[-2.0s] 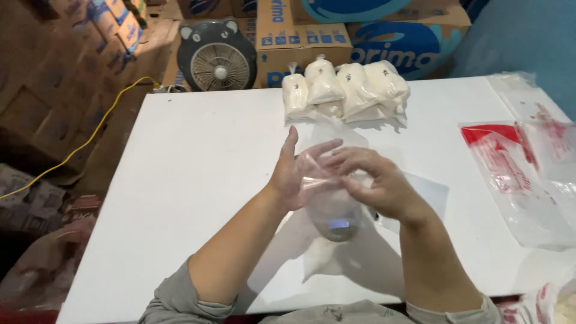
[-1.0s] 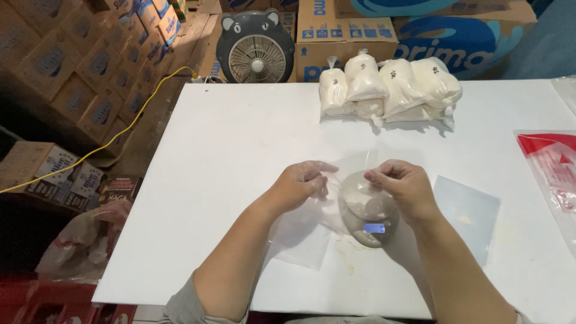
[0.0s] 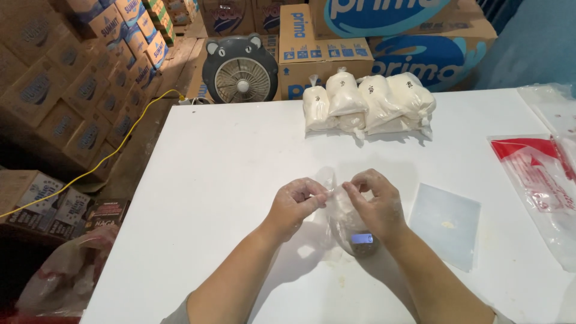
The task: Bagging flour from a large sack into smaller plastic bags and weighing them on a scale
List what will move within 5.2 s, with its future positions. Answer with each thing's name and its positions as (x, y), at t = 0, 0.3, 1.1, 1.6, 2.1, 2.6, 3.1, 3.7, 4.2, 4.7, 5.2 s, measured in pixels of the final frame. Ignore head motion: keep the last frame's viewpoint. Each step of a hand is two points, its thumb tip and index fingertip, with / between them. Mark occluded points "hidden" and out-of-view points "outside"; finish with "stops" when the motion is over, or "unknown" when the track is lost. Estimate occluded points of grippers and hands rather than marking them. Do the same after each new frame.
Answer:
small clear plastic bag: (331, 212) (331, 214) (333, 210) (314, 216) (319, 215) (341, 194) (335, 198) (337, 195) (323, 198) (322, 194) (330, 192)
left hand: (329, 197)/(324, 197) (323, 196)/(320, 194) (324, 204)/(319, 189) (310, 203)/(328, 180) (306, 190)/(302, 166) (339, 222)/(347, 183) (321, 206)/(324, 181) (323, 200)/(327, 189) (307, 200)/(309, 167) (317, 207)/(322, 173) (352, 232)/(354, 229)
right hand: (346, 184)/(352, 189) (332, 198)/(335, 200) (348, 187)/(345, 185) (341, 196)/(336, 188) (334, 222)/(324, 204) (353, 191)/(351, 172) (341, 204)/(339, 183) (334, 198)/(335, 189) (332, 207)/(329, 181) (311, 226)/(313, 211) (320, 217)/(320, 192)

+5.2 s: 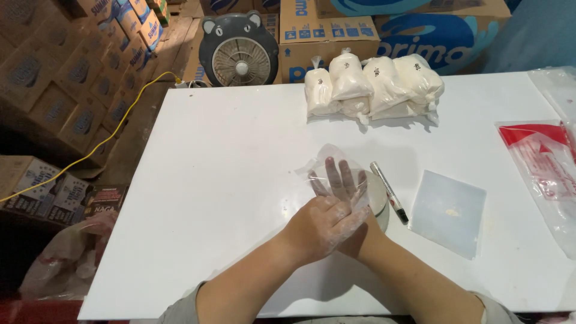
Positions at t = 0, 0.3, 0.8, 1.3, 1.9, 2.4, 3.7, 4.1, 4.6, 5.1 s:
small clear plastic bag: (336, 180) (338, 178) (328, 187) (439, 191) outside outside outside outside outside outside
left hand: (358, 221)/(360, 218) (351, 210)/(354, 205) (320, 181)/(319, 174) (430, 168)/(423, 177) outside outside outside outside outside outside
right hand: (324, 206)/(325, 180) (350, 203)/(355, 174) (327, 192)/(337, 188) (426, 205)/(445, 185) outside outside outside outside outside outside

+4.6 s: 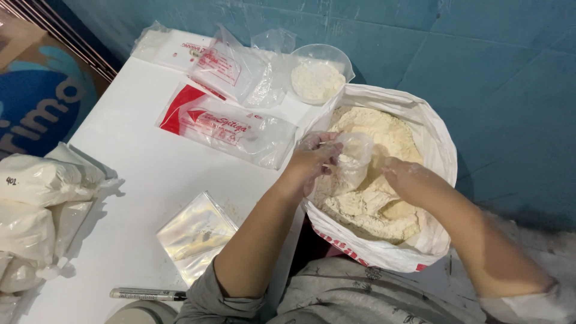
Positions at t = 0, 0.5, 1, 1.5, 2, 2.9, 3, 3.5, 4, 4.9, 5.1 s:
clear plastic scoop: (378, 151) (388, 149) (378, 156) (378, 161) (384, 159) (394, 155) (382, 150) (367, 145) (371, 147) (378, 151) (364, 153)
left hand: (342, 146)/(336, 137) (349, 159)/(344, 144) (340, 154)/(337, 160) (344, 156)/(340, 163) (344, 146)/(344, 150) (342, 154)/(338, 153) (345, 156)/(346, 158) (342, 153)/(344, 143) (340, 156)/(342, 148) (347, 168)/(345, 150) (344, 168)/(343, 149)
right hand: (387, 172)/(388, 164) (409, 125)/(410, 128) (393, 148)/(409, 132) (397, 152)/(399, 142) (389, 157)/(398, 149) (407, 125)/(404, 136) (399, 126)/(396, 129) (373, 141)/(384, 124) (385, 166)/(387, 162) (389, 127)/(394, 124) (362, 149)/(373, 136)

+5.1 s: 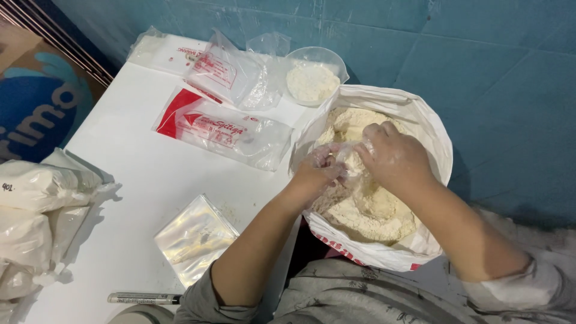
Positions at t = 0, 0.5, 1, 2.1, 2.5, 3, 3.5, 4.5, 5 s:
clear plastic scoop: (362, 153) (372, 190) hidden (373, 154) (373, 173) (372, 192) (367, 158) (368, 182) (368, 192)
left hand: (342, 168)/(340, 150) (336, 161)/(333, 147) (339, 162)/(336, 151) (333, 163)/(332, 162) (332, 161)/(334, 161) (336, 164)/(334, 163) (345, 166)/(342, 162) (340, 162)/(337, 148) (331, 159)/(335, 145)
right hand: (360, 149)/(370, 136) (380, 174)/(389, 168) (372, 187)/(372, 183) (390, 144)/(406, 135) (359, 190)/(370, 185) (386, 166)/(384, 164) (361, 150)/(381, 147) (366, 191)/(376, 187) (384, 165)/(383, 163)

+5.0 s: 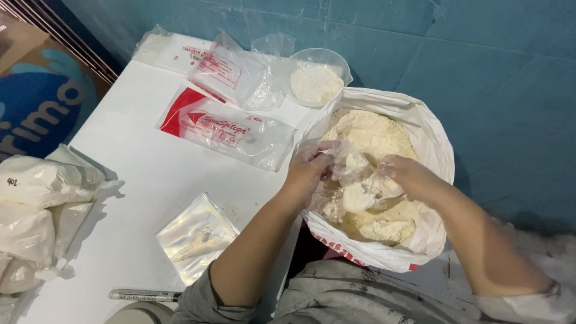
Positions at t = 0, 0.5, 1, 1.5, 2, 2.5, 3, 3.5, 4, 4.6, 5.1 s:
small clear plastic bag: (349, 164) (352, 172) (355, 169) (357, 169) (349, 162) (351, 173) (353, 171) (357, 176) (374, 178) (388, 170) (412, 156)
clear plastic scoop: (369, 193) (364, 154) (391, 153) (383, 166) (377, 176) (357, 151) (388, 181) hidden hidden hidden hidden
left hand: (332, 159)/(336, 145) (341, 163)/(341, 148) (335, 158)/(338, 144) (334, 160)/(336, 145) (332, 159)/(336, 146) (335, 160)/(335, 145) (329, 158)/(332, 144) (335, 164)/(342, 141) (345, 169)/(354, 140) (386, 205)/(362, 142) (389, 199)/(384, 162)
right hand: (385, 166)/(384, 163) (363, 150)/(378, 142) (399, 144)/(413, 144) (373, 197)/(383, 200) (396, 150)/(392, 151) (359, 141)/(369, 131) (386, 145)/(405, 143) (374, 163)/(373, 162) (405, 177)/(396, 141) (399, 172)/(396, 160) (452, 116)/(427, 120)

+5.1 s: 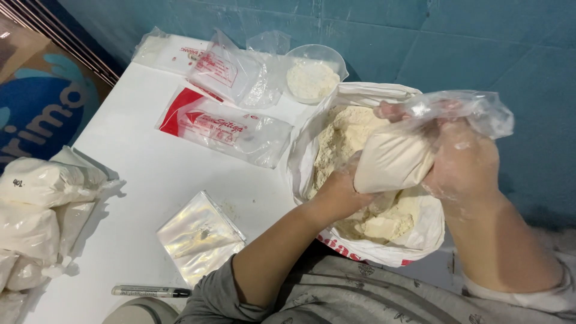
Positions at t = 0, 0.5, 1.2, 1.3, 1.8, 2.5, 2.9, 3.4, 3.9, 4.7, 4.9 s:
small clear plastic bag: (405, 148) (399, 153) (376, 128) (342, 127) outside outside outside outside outside outside outside
left hand: (384, 193)/(379, 156) (370, 151)/(382, 157) (365, 188)/(355, 153) (324, 186)/(314, 146) outside/(63, 323) outside outside outside outside outside outside
right hand: (442, 107)/(418, 111) (445, 147)/(424, 114) (424, 68)/(369, 80) (394, 64)/(332, 59) outside outside outside outside outside outside (142, 309)/(78, 303)

